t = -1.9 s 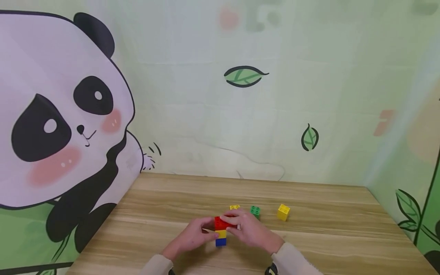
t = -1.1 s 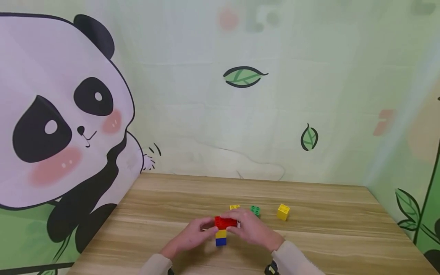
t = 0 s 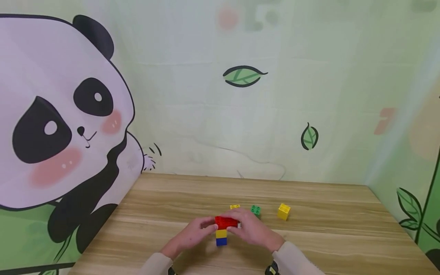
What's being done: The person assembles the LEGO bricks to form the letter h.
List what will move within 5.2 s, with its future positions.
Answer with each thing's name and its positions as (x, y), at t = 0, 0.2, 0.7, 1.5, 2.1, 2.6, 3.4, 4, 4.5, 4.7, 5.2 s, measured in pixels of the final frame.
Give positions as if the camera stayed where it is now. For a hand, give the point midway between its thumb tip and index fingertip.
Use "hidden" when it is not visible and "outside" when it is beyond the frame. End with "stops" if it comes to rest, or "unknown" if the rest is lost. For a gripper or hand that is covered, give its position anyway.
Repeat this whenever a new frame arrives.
yellow and white brick stack: (235, 207) (235, 207) (235, 207) (235, 207) (235, 215) (236, 216) (240, 225) (243, 232) stops
left hand: (218, 215) (218, 216) (218, 218) (217, 218) (217, 219) (217, 218) (217, 218) (221, 214) (227, 215) (227, 214) (230, 215)
right hand: (220, 216) (221, 215) (226, 215) (235, 204) (232, 204) (232, 207) (237, 215) (240, 221) stops

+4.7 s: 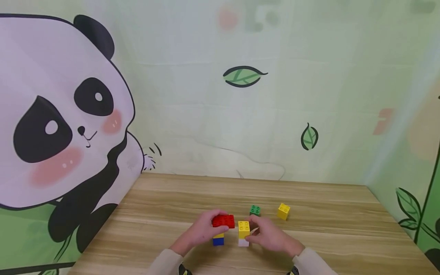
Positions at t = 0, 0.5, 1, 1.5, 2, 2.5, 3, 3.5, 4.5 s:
long red brick: (223, 221) (228, 221) (229, 223) stops
yellow and blue brick stack: (219, 238) (222, 238) (225, 239) stops
left hand: (227, 214) (231, 215) (232, 215) (235, 216) stops

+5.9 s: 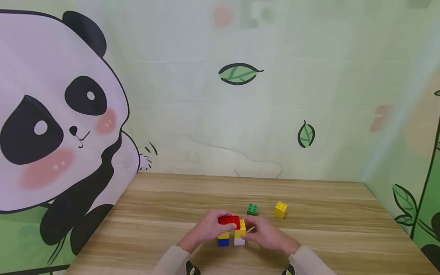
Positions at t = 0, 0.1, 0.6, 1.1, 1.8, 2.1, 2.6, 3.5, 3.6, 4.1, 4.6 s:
left hand: (234, 215) (234, 215) (233, 214) (225, 214) (223, 217) stops
right hand: (235, 222) (235, 223) (235, 222) (236, 223) (247, 210) (248, 206) (248, 203) (247, 207) (247, 208) (247, 205) (243, 200)

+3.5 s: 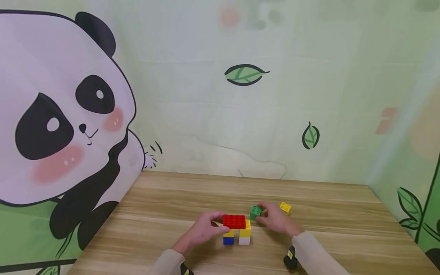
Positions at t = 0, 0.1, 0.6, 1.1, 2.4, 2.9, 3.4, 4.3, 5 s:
green brick: (256, 212) (255, 214) (257, 213) (253, 207) (234, 211) stops
right hand: (250, 207) (250, 208) (251, 205) (247, 200) (229, 204) stops

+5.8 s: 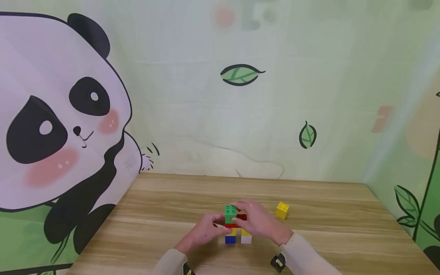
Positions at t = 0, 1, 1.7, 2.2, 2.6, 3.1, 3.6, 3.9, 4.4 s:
yellow square brick: (282, 210) (282, 210) (282, 210) (282, 210) (282, 210) (282, 210) (282, 211) (280, 212) (273, 210)
right hand: (226, 207) (234, 204) (262, 197) (271, 199) (272, 200) (274, 202) (274, 204) (272, 204) (265, 203)

